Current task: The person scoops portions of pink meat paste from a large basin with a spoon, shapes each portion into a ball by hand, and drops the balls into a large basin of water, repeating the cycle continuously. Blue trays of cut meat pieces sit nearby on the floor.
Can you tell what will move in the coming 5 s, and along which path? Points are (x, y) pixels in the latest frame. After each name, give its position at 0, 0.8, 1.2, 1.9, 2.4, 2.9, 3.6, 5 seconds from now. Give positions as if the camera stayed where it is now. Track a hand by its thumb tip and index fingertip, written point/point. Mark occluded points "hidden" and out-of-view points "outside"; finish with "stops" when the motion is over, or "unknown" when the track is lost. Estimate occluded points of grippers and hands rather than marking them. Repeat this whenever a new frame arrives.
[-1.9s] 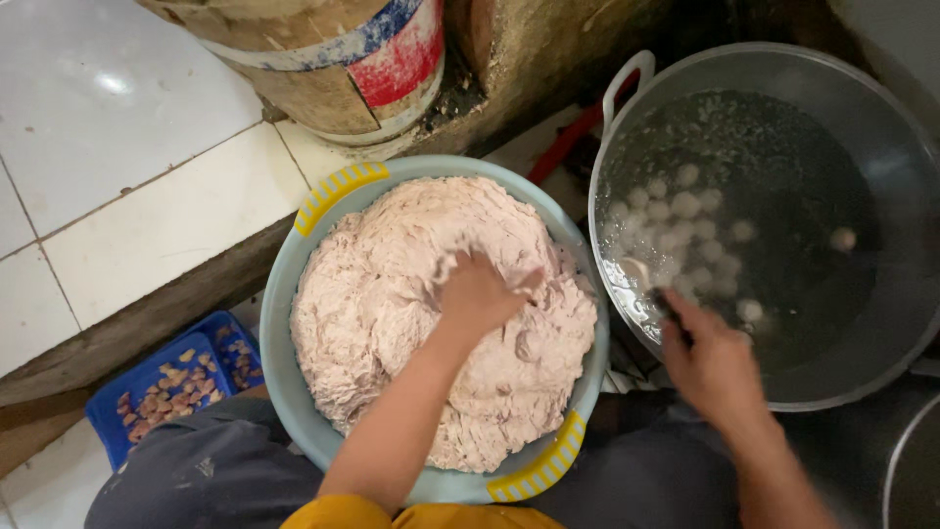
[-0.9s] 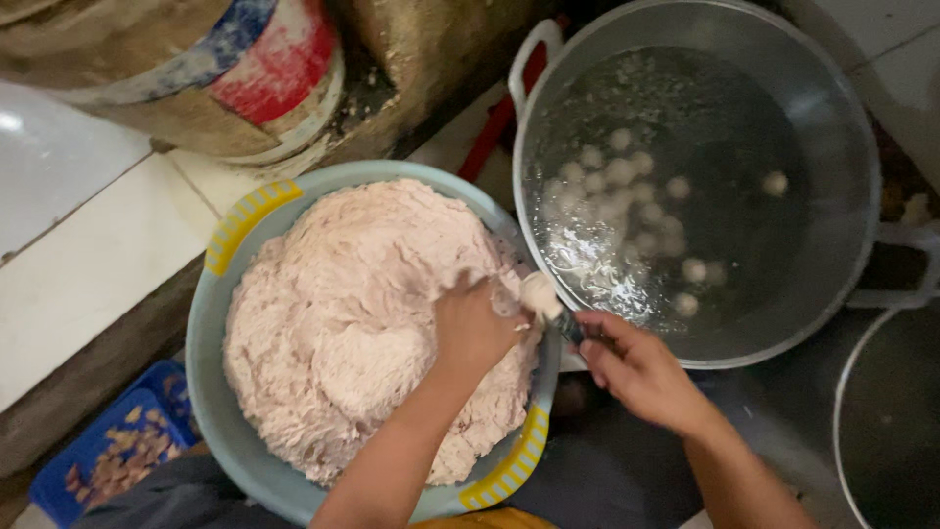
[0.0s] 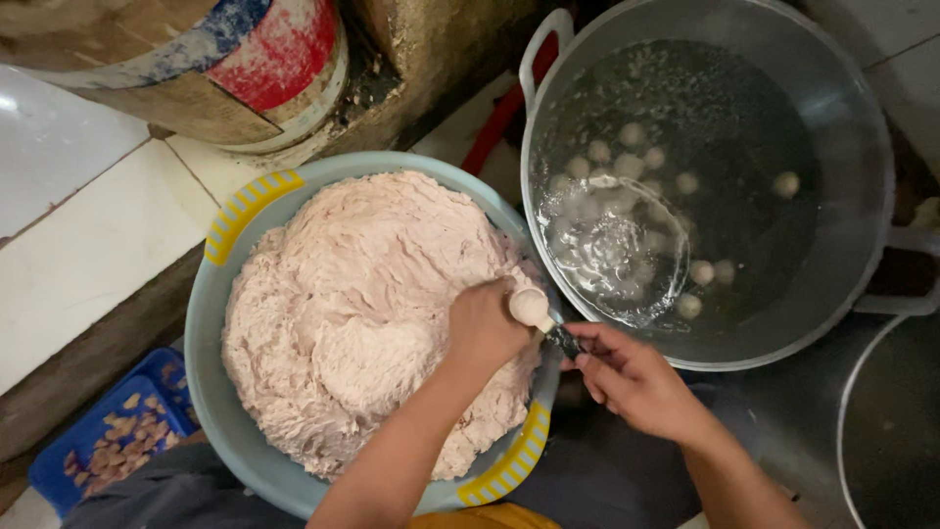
white spoon with black handle: (552, 329) (596, 296) (560, 326) (554, 334) (620, 279) (554, 343) (569, 329) (569, 312)
pink meat paste ball: hidden (519, 308) (537, 302) hidden hidden hidden hidden hidden
left hand: (536, 315)/(516, 294) (545, 307)/(521, 299) (539, 318)/(521, 296) (542, 319)/(529, 306) (556, 331)/(518, 311) (536, 324)/(527, 312) (546, 323)/(527, 307) (544, 307)/(527, 292)
right hand: (584, 359)/(568, 329) (620, 335)/(613, 308) (593, 357)/(578, 332) (584, 368)/(574, 337) (633, 307)/(636, 277) (586, 375)/(569, 345) (599, 365)/(588, 325) (597, 353)/(587, 312)

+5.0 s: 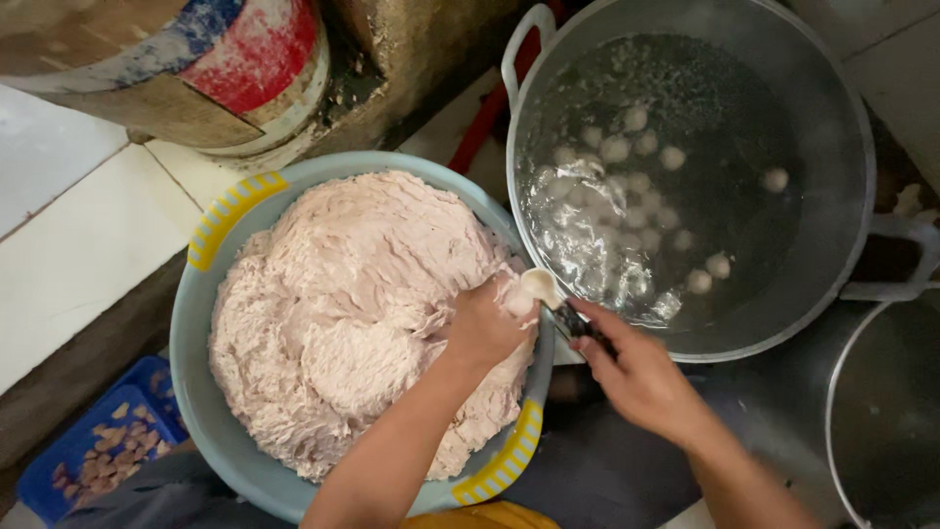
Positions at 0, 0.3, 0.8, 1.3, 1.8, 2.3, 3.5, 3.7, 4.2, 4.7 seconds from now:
white spoon with black handle: (560, 307) (554, 315) (572, 303) (583, 299) (566, 317) (582, 299) (582, 302) (609, 279) (553, 334) (606, 266)
left hand: (535, 303)/(518, 288) (533, 314)/(512, 302) (537, 309)/(516, 298) (544, 324)/(518, 307) (540, 317)/(515, 300) (546, 324)/(519, 298) (547, 329)/(521, 310) (535, 311)/(524, 309) (536, 324)/(522, 312) (545, 341)/(510, 324)
right hand: (588, 348)/(578, 306) (586, 348)/(569, 311) (605, 335)/(597, 303) (603, 337)/(594, 298) (596, 353)/(588, 313) (604, 332)/(593, 301) (605, 336)/(594, 298) (628, 313)/(628, 275) (580, 369)/(573, 329) (627, 303)/(622, 264)

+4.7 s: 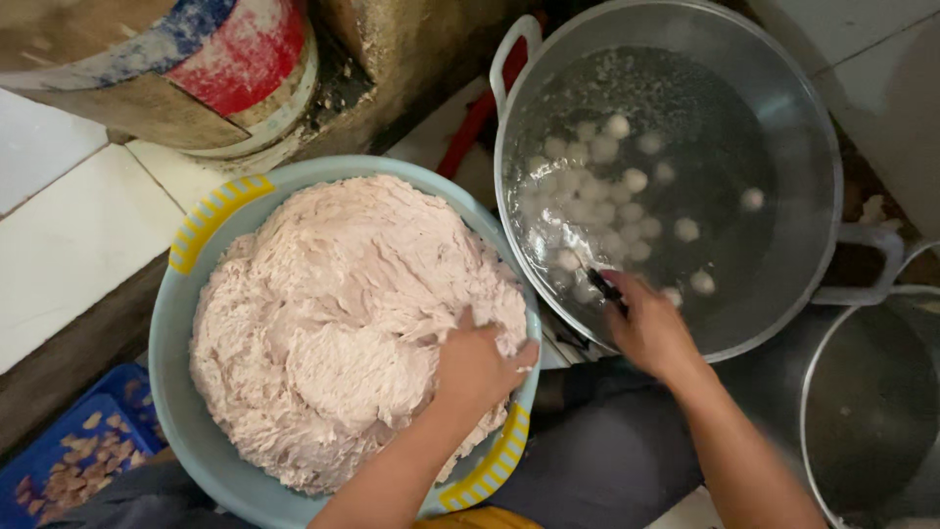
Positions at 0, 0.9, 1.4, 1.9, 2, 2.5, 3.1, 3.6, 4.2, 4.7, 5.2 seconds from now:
white spoon with black handle: (590, 272) (570, 310) (627, 229) (603, 251) (597, 264) (528, 334) (594, 279) (532, 346) (582, 302) (538, 336) (590, 246)
left hand: (531, 345)/(497, 328) (502, 328)/(490, 311) (312, 196)/(274, 205) (524, 292)/(503, 274) (524, 296)/(507, 303) (517, 324)/(500, 303) (516, 304)/(500, 309) (523, 329)/(506, 321) (524, 319)/(501, 313) (519, 333)/(494, 312) (521, 307)/(503, 314)
right hand: (611, 308)/(606, 270) (599, 342)/(586, 313) (641, 268)/(650, 242) (621, 286)/(623, 258) (613, 299)/(616, 272) (559, 370)/(548, 328) (612, 315)/(610, 274) (563, 381)/(549, 341) (597, 340)/(594, 302) (572, 365)/(554, 329) (600, 284)/(606, 251)

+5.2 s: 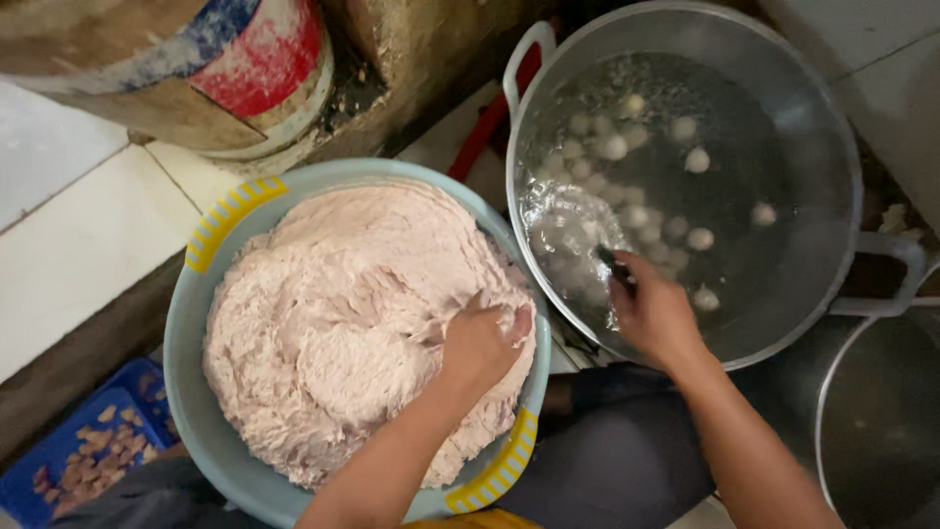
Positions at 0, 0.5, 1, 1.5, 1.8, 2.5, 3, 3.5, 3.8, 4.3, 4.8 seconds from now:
white spoon with black handle: (601, 251) (546, 342) (602, 290) (543, 350) (595, 300) (543, 350) (586, 250) (560, 326) (546, 344) (608, 286) (548, 352)
pink meat paste ball: hidden hidden hidden (521, 328) (572, 279) hidden hidden hidden hidden hidden hidden
left hand: (530, 311)/(512, 318) (533, 327)/(519, 316) (543, 332)/(509, 322) (533, 333)/(517, 323) (545, 345)/(508, 329) (534, 342)/(514, 314) (529, 317)/(519, 325) (538, 321)/(520, 312) (531, 330)/(520, 308) (543, 328)/(518, 324) (544, 318)/(525, 326)
right hand: (611, 289)/(617, 256) (574, 371)/(563, 335) (620, 319)/(618, 286) (574, 380)/(556, 344) (612, 335)/(608, 297) (574, 381)/(557, 345) (608, 285)/(609, 253) (590, 363)/(583, 329) (580, 374)/(565, 344) (624, 325)/(620, 295) (577, 381)/(561, 350)

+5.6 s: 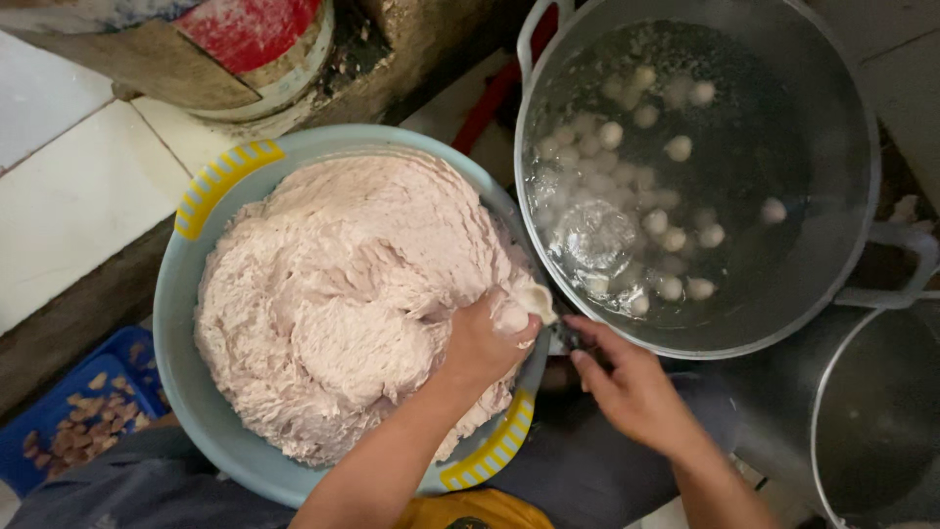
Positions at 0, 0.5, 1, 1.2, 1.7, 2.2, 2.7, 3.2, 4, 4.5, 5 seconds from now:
white spoon with black handle: (555, 323) (587, 259) (627, 226) (614, 264) (557, 317) (600, 286) (557, 320) (606, 289) (600, 259) (620, 231) (555, 313)
pink meat paste ball: (510, 316) (577, 231) hidden hidden hidden hidden hidden hidden hidden hidden hidden
pink meat paste ball: hidden hidden hidden (513, 301) (535, 290) hidden hidden hidden hidden hidden hidden
left hand: (537, 315)/(513, 306) (533, 335)/(522, 308) (538, 307)/(517, 307) (538, 301)/(520, 298) (534, 305)/(522, 296) (540, 308)/(519, 294) (542, 317)/(521, 309) (543, 324)/(521, 314) (490, 268)/(433, 230) (534, 292)/(509, 300) (539, 301)/(525, 283)
right hand: (577, 360)/(569, 323) (603, 297)/(596, 265) (633, 267)/(644, 234) (622, 300)/(621, 274) (584, 344)/(566, 318) (616, 318)/(614, 287) (584, 350)/(570, 321) (618, 322)/(620, 287) (606, 291)/(604, 259) (634, 271)/(644, 240) (578, 347)/(575, 309)

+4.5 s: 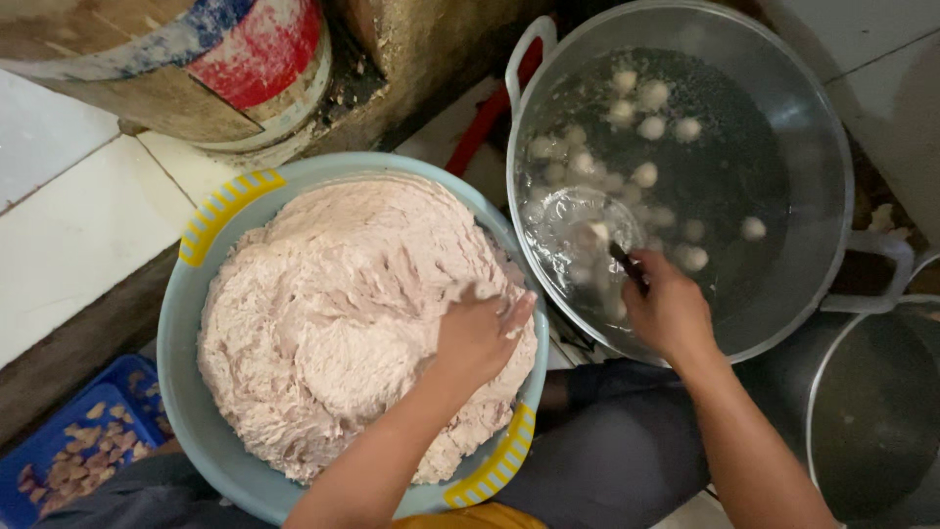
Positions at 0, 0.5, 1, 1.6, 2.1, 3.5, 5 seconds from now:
white spoon with black handle: (611, 245) (552, 327) (597, 289) (546, 340) (612, 284) (562, 323) (599, 296)
pink meat paste ball: hidden (520, 313) (569, 276) hidden hidden hidden hidden
left hand: (531, 308)/(507, 316) (535, 316)/(521, 299) (548, 326)/(512, 307) (535, 314)/(522, 311) (542, 325)/(508, 308) (536, 318)/(518, 310) (545, 339)/(511, 322)
right hand: (627, 284)/(635, 254) (576, 361)/(571, 323) (613, 313)/(611, 279) (571, 370)/(559, 334) (619, 316)/(619, 282) (591, 358)/(582, 330) (614, 326)/(613, 294)

